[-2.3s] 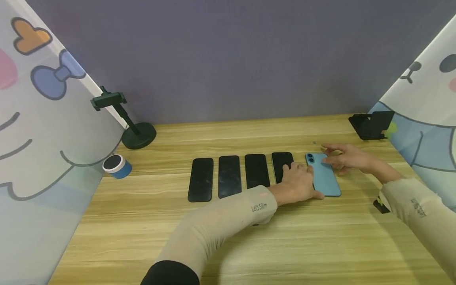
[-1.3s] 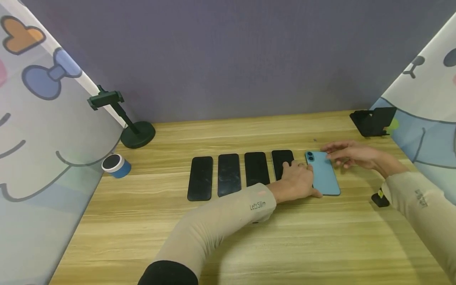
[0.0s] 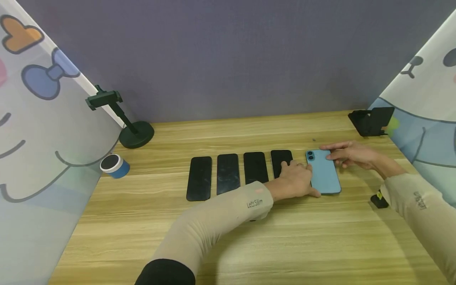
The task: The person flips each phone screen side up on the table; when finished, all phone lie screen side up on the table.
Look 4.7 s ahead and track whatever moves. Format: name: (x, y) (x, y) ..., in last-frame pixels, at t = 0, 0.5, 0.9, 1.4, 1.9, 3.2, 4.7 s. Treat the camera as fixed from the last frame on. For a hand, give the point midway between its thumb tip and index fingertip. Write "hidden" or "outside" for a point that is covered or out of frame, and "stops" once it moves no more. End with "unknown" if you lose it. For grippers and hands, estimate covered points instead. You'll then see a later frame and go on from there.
light blue smartphone: (323, 172) (324, 171) (324, 171) (323, 171) (323, 170) (323, 165) (320, 162)
left hand: (322, 182) (332, 182) (344, 181) (343, 181) (346, 181) (339, 177) (315, 164)

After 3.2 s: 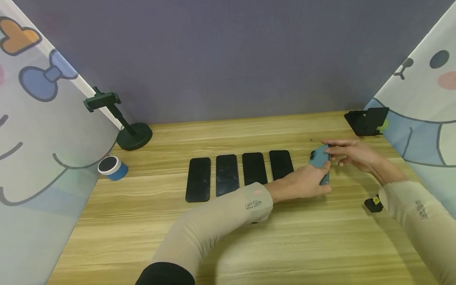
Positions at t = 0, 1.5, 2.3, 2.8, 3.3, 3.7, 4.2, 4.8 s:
left hand: (336, 176) (312, 164) (315, 163) (317, 166) (318, 168) (316, 170) (315, 174) (312, 174)
right hand: (328, 146) (331, 147) (332, 145) (330, 148) (329, 147) (327, 151) (323, 154) (321, 154)

